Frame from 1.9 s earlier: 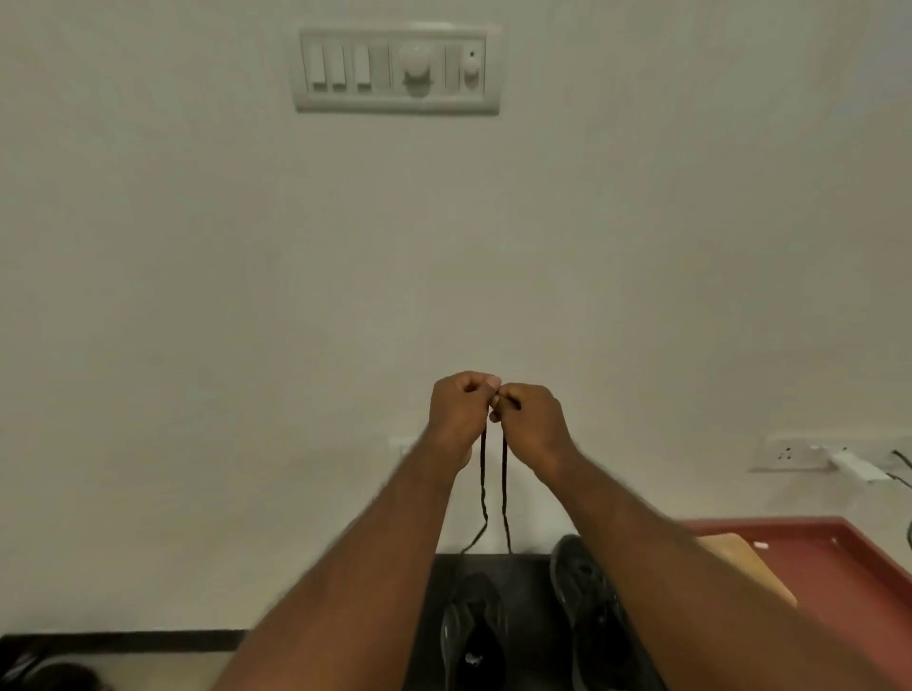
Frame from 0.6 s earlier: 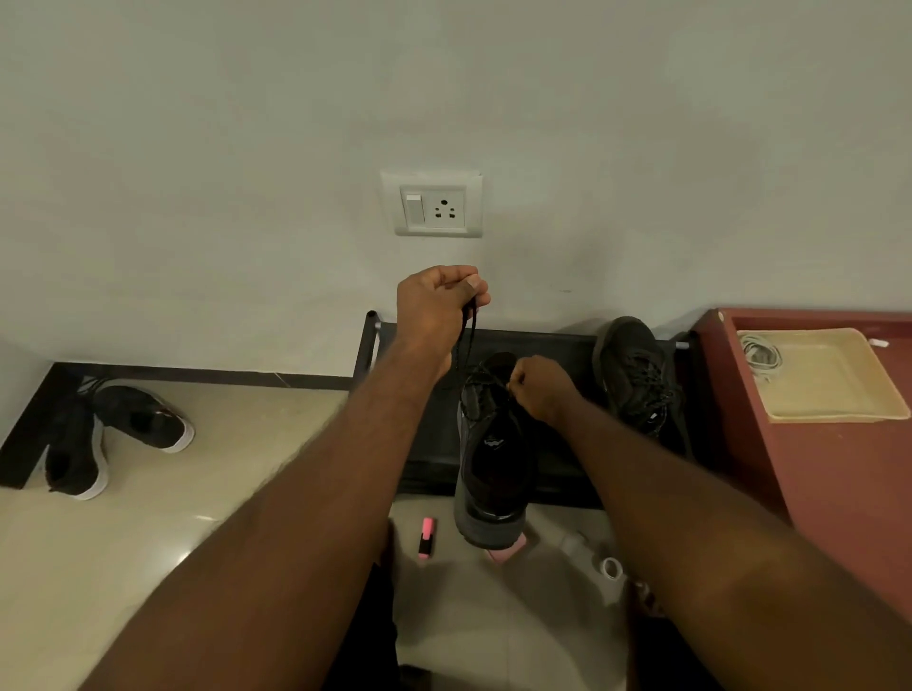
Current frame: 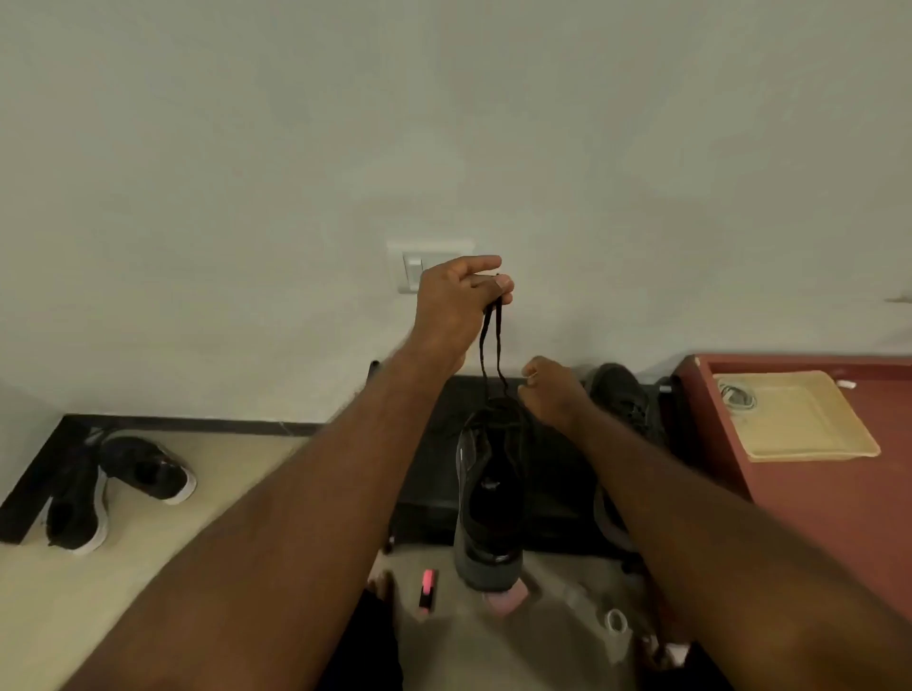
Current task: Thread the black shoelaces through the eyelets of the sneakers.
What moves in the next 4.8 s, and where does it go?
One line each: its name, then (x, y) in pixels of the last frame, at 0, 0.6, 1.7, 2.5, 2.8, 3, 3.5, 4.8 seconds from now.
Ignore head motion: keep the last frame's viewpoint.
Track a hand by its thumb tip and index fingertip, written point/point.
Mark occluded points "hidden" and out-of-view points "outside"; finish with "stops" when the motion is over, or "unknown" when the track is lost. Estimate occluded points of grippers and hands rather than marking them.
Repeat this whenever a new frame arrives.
black shoelace: (496, 349) (554, 218) (526, 417) (510, 420) (518, 416) (534, 380) (530, 295) (524, 304)
left hand: (502, 284)/(502, 273) outside (484, 417)/(483, 422) (491, 426)/(493, 427) (488, 416)/(486, 427) (479, 337)/(489, 345) (579, 18)/(593, 40) outside/(606, 43)
right hand: (523, 390)/(525, 380) outside (539, 430)/(544, 442) (515, 414)/(522, 424) (536, 407)/(533, 417) (575, 332)/(574, 292) (596, 54)/(545, 116) outside

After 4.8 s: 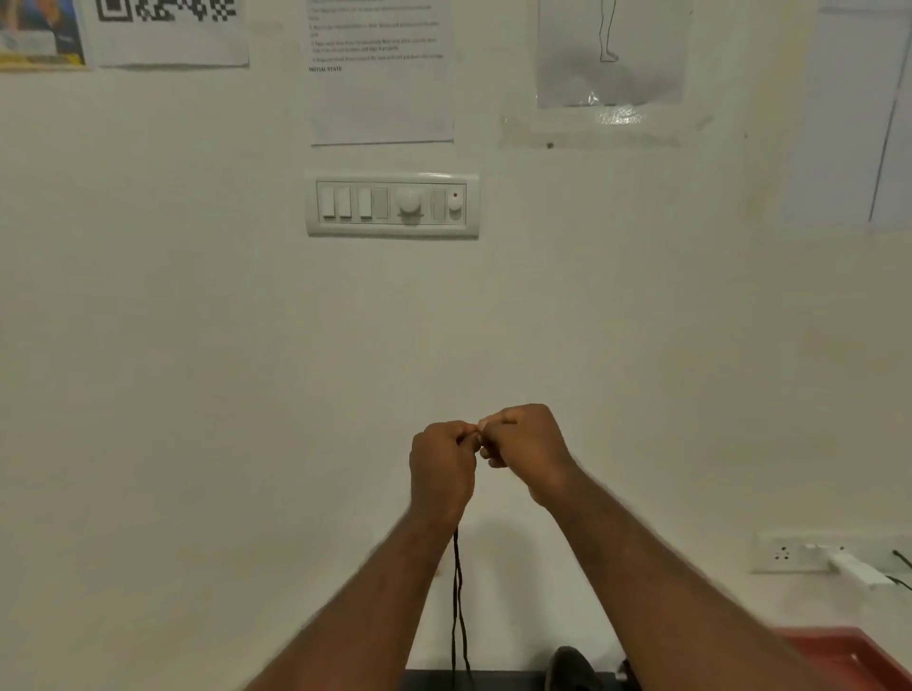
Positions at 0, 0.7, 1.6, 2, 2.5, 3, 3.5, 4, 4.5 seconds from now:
black shoelace: (459, 570) (471, 590) outside outside outside outside (469, 646) (466, 658) (464, 549)
left hand: (470, 438)/(483, 454) (488, 484)/(484, 440) outside outside outside outside outside (464, 652)/(475, 647) (451, 425)/(460, 429)
right hand: (490, 433)/(476, 440) (500, 478)/(498, 488) outside outside outside (508, 677)/(502, 682) (511, 594)/(504, 599) (470, 636)/(466, 644) (481, 434)/(488, 420)

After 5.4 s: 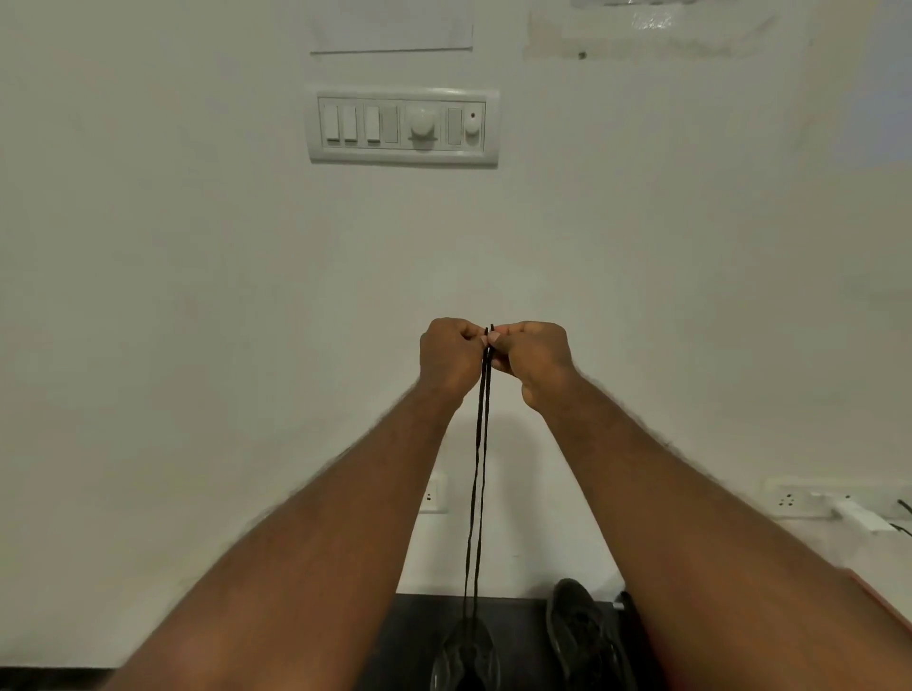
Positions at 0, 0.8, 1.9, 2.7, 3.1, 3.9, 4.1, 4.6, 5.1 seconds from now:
black shoelace: (480, 463) (474, 459) (524, 515) (462, 643) (448, 641) (460, 645) (478, 645) (489, 634) (487, 636)
black sneaker with red insole: (466, 664) (466, 664) (466, 664) outside outside outside outside outside outside
left hand: (483, 340)/(487, 345) (472, 332)/(483, 334) (417, 426)/(415, 426) (464, 658)/(445, 653) (466, 662)/(441, 659) (463, 658)/(445, 655) (479, 644)/(467, 638) (486, 659)/(484, 645) (484, 660)/(487, 648)
right hand: (495, 342)/(491, 341) (482, 345)/(482, 346) (513, 440)/(514, 446) (487, 633)/(488, 628) (456, 622)/(459, 617) (487, 604)/(488, 603) (488, 622)/(490, 619) (489, 643)/(493, 639) (488, 646)/(490, 644)

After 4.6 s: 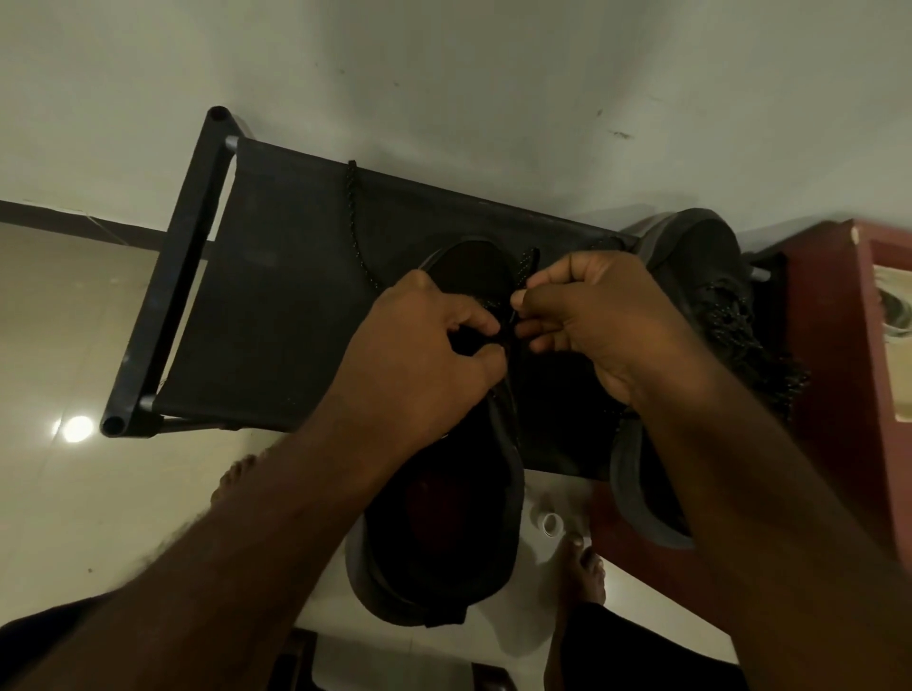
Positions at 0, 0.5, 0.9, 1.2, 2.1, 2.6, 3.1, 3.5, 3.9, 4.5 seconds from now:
black shoelace: (516, 285) (511, 287) (500, 291) (507, 285) (522, 314) (532, 326) (534, 317) (528, 341) (583, 327) (528, 351)
left hand: (507, 342)/(504, 309) (502, 340)/(511, 314) (502, 340)/(507, 299) (481, 325)/(495, 315) (497, 341)/(511, 297) (502, 340)/(514, 301) (512, 339)/(512, 298) (503, 344)/(514, 302) (500, 341)/(511, 300) (493, 324)/(499, 288)
right hand: (512, 300)/(523, 295) (509, 304)/(513, 302) (508, 314)/(508, 317) (508, 287)/(517, 312) (536, 320)/(542, 346) (555, 354)/(552, 335) (564, 300)/(556, 325) (530, 360)/(533, 381) (633, 310)/(632, 360) (568, 337)/(584, 364)

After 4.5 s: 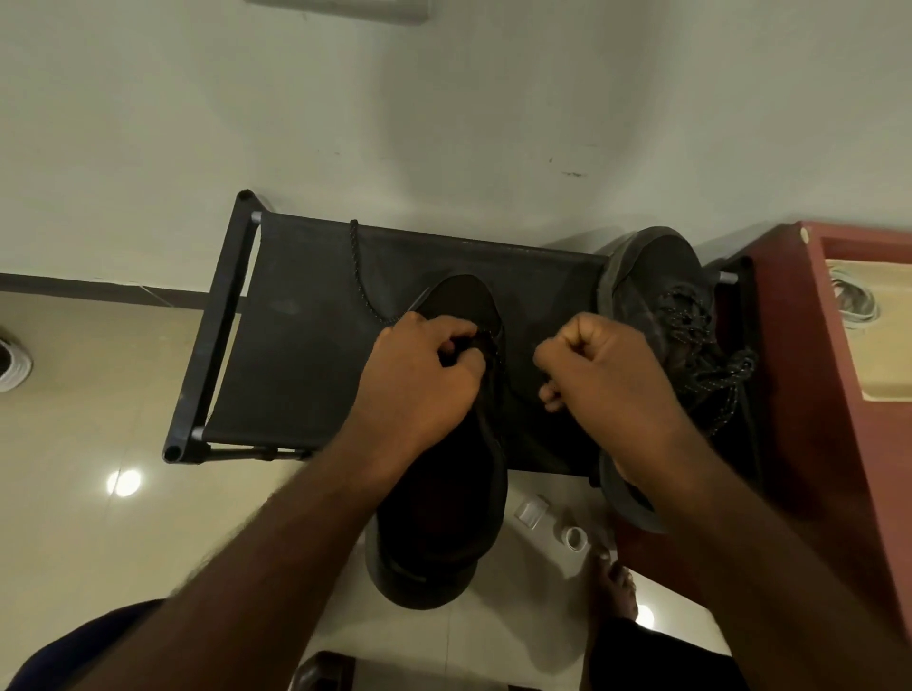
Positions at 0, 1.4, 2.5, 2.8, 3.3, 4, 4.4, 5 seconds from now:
black shoelace: (506, 363) (453, 252) (415, 313) (422, 316) (405, 309) (405, 307) (405, 310) (405, 320)
black sneaker with red insole: (445, 445) (444, 449) (444, 449) (443, 443) (428, 442) (422, 446) (424, 446) (418, 459)
left hand: (474, 343)/(479, 313) (414, 207)/(494, 208) (374, 259)/(359, 257) (448, 342)/(413, 337) (406, 335)/(416, 343) (411, 338)/(411, 337) (387, 340)/(406, 335) (391, 363)/(416, 351)
right hand: (538, 348)/(553, 370) (429, 306)/(410, 288) (569, 249)/(538, 285) (562, 281)/(533, 278) (443, 286)/(412, 293) (413, 321)/(419, 315) (416, 320)/(426, 330) (406, 329)/(424, 333)

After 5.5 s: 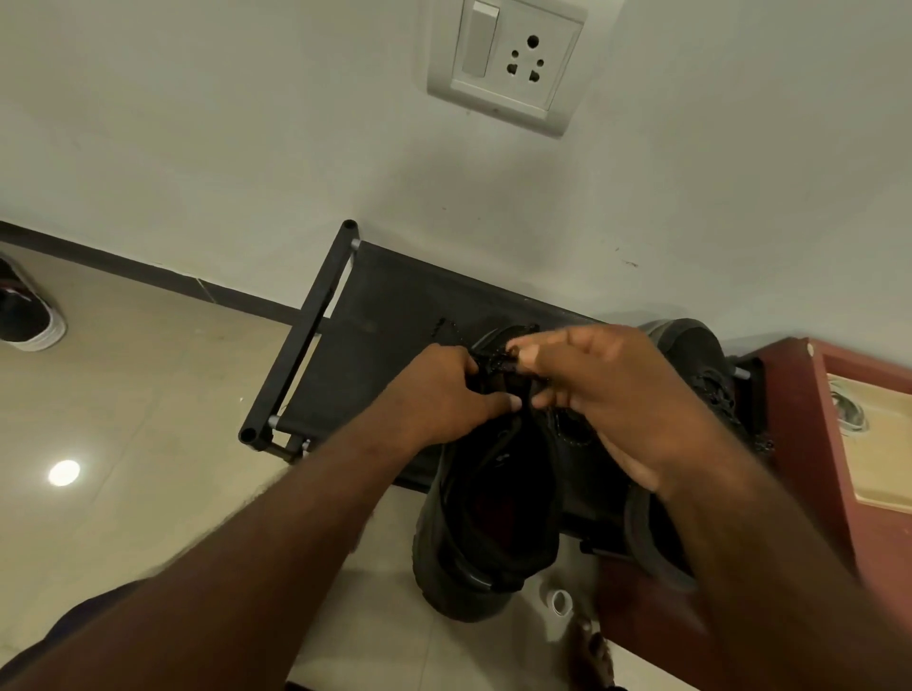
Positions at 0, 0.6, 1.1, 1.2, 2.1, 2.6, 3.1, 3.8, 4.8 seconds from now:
black shoelace: (496, 362) (466, 343) (481, 354) (479, 341) (507, 368) (504, 372) (520, 374) (519, 376) (533, 339)
black sneaker with red insole: (490, 467) (492, 467) (496, 469) (497, 470) (498, 466) (500, 469) (499, 468) (495, 469) (513, 455)
left hand: (517, 397)/(484, 389) (444, 282)/(477, 298) (492, 336)/(467, 375) (478, 284)/(508, 321) (476, 344)/(452, 310) (491, 378)/(490, 395) (503, 373)/(486, 388) (490, 375)/(485, 396) (475, 320)/(483, 330)
right hand: (518, 356)/(515, 375) (494, 395)/(527, 344) (495, 396)/(526, 349) (496, 394)/(526, 348) (551, 372)/(563, 342) (506, 391)/(517, 351) (555, 388)/(551, 373) (545, 385)/(549, 411) (604, 354)/(594, 382)

